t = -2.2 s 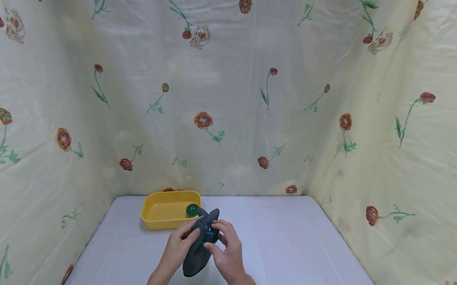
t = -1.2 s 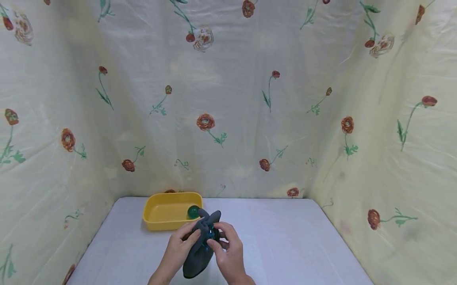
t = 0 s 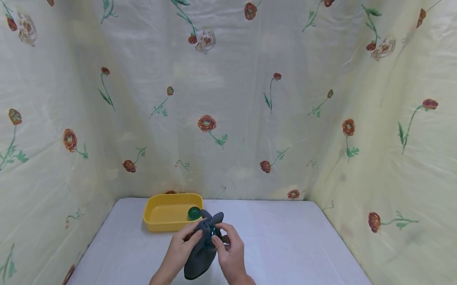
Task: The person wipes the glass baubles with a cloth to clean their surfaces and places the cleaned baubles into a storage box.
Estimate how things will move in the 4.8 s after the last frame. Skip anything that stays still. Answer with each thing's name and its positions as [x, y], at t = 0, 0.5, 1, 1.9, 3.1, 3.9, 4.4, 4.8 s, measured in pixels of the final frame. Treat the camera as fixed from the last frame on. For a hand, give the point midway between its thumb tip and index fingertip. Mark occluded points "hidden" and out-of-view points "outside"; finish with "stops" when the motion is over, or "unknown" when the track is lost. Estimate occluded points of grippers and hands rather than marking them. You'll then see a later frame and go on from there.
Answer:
dark gray cleaning cloth: [201, 247] [201, 247] [201, 247] [193, 246] [171, 244] [161, 245] [155, 248] [150, 251]
blue-green glass bauble: [216, 234] [216, 234] [216, 234] [208, 238] [193, 226] [190, 216] stops
left hand: [215, 217] [215, 217] [215, 217] [207, 218] [180, 219] [169, 220] [163, 223] [159, 226]
right hand: [223, 222] [224, 222] [224, 221] [213, 226] [199, 216] [196, 207] [193, 204] [192, 205]

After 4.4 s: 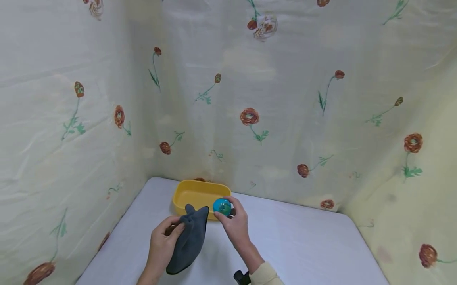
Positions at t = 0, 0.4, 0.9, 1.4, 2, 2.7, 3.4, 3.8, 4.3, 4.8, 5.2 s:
dark gray cleaning cloth: [189, 238] [183, 241] [179, 244] [174, 247] [166, 246] [161, 247] [158, 246] [157, 246] [150, 243] [163, 247] [171, 251]
blue-green glass bauble: [222, 208] [219, 208] [217, 206] [213, 202] [208, 201] [207, 197] [204, 197] [204, 199] stops
left hand: [198, 215] [193, 217] [188, 221] [182, 222] [175, 224] [169, 225] [165, 225] [164, 225] [160, 224] [176, 234] [189, 248]
right hand: [227, 199] [224, 199] [222, 197] [218, 194] [212, 193] [210, 190] [207, 190] [207, 193] [205, 196] stops

